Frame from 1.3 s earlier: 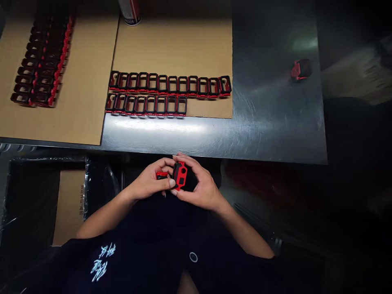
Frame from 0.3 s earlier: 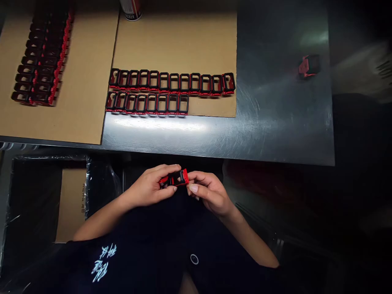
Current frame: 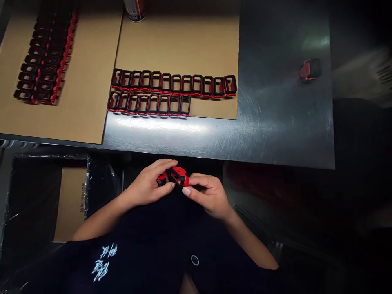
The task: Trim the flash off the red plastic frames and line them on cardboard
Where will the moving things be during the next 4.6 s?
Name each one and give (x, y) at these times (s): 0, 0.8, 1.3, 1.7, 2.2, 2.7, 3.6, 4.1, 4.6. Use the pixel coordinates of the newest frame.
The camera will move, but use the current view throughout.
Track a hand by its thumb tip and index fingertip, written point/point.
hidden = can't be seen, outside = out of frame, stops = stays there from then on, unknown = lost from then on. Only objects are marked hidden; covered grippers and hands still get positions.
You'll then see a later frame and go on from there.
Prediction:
red and black plastic frame: (179, 176) (177, 177) (177, 180) (178, 182) (179, 181) (181, 184) (179, 181) (173, 175) (169, 182)
left hand: (173, 183)/(180, 164) (173, 192)/(179, 160) (182, 197)/(180, 161) (182, 198)/(182, 164) (180, 194)/(183, 165) (178, 192)/(169, 178) (179, 193)/(182, 164) (178, 194)/(176, 159) (174, 202)/(169, 164)
right hand: (182, 188)/(181, 189) (177, 192)/(175, 192) (180, 190)/(175, 192) (186, 190)/(180, 178) (181, 191)/(178, 179) (180, 191)/(177, 185) (182, 177)/(179, 174) (185, 178)/(184, 177) (173, 187)/(173, 183)

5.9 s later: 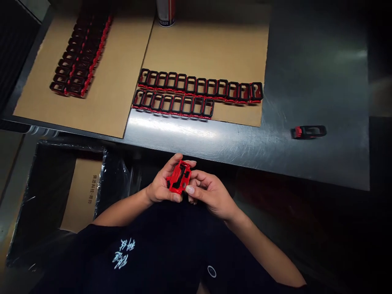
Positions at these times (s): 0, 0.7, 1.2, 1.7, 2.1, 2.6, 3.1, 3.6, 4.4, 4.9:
red and black plastic frame: (179, 177) (79, 180) (99, 175) (99, 175) hidden hidden hidden hidden hidden hidden
red and black plastic frame: hidden hidden (101, 174) (120, 171) (163, 162) (194, 174) (194, 178) (194, 180) (192, 177) (196, 179)
left hand: (178, 202)/(182, 156) (90, 172)/(87, 171) (105, 173)/(103, 172) unknown
right hand: (184, 186)/(180, 181) (166, 174)/(172, 170) (163, 174)/(169, 169) (167, 173)/(171, 170) (161, 181)/(163, 174) (193, 185)/(192, 184) (191, 192)/(192, 188) (200, 189)/(194, 183) (196, 187)/(192, 187) (205, 183)/(198, 178)

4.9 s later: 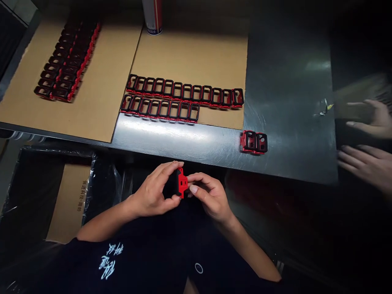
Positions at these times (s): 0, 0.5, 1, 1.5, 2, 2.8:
left hand: (177, 193)/(183, 162) (177, 191)/(184, 165) (179, 190)/(181, 175) (182, 198)/(171, 173) (182, 202)/(171, 155) (174, 206)/(177, 168)
right hand: (191, 186)/(185, 180) (185, 185)/(184, 185) (178, 191)/(180, 181) (190, 192)/(184, 181) (189, 183)/(181, 180) (181, 191)/(177, 185)

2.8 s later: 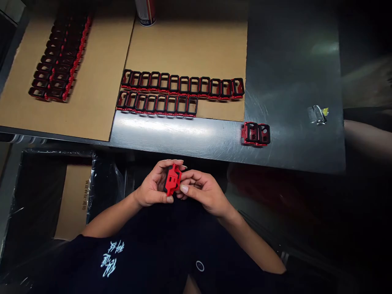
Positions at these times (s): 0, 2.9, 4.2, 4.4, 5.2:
red and black plastic frame: (250, 133) (251, 131) (163, 180) (164, 181) (161, 183)
red and black plastic frame: (263, 134) (266, 133) (179, 181) stops
left hand: (174, 203)/(175, 164) (111, 163)/(109, 160) (176, 182)/(173, 177) (177, 183)/(172, 177) (176, 190)/(176, 177)
right hand: (180, 187)/(177, 182) (241, 135)/(283, 127) (165, 200)/(175, 164) (166, 200)/(175, 165) (187, 189)/(184, 177)

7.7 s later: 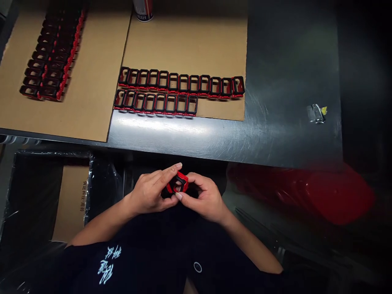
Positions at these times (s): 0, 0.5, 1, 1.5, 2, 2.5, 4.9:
red and black plastic frame: (179, 184) (181, 189) (177, 186) (175, 190) (172, 186) (173, 185) hidden
left hand: (177, 193)/(179, 167) (183, 209)/(175, 170) (178, 200)/(181, 170) (180, 204)/(176, 172) (179, 205)/(171, 167) (180, 206)/(173, 166) unknown
right hand: (177, 192)/(178, 187) (187, 193)/(179, 183) (179, 190)/(179, 184) (178, 189)/(175, 186) (178, 190)/(174, 187) (179, 191)/(173, 187) (157, 176)/(160, 174)

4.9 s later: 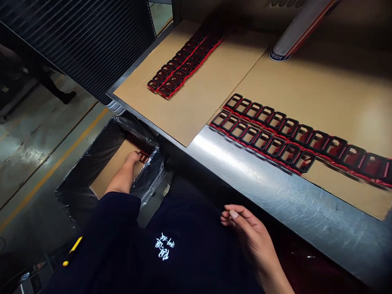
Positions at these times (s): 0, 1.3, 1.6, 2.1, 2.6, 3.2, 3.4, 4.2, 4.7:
red and black plastic frame: hidden (266, 238) (262, 239) (262, 244) (267, 241) (270, 238) (274, 244) (282, 252) (276, 249)
right hand: (231, 210)/(225, 206) (253, 247)/(253, 248) (254, 255)/(255, 252) (304, 250)/(269, 246) (281, 260)/(270, 254) (266, 255)/(260, 251) (267, 252)/(263, 250) (301, 246)/(274, 240) (268, 256)/(274, 246)

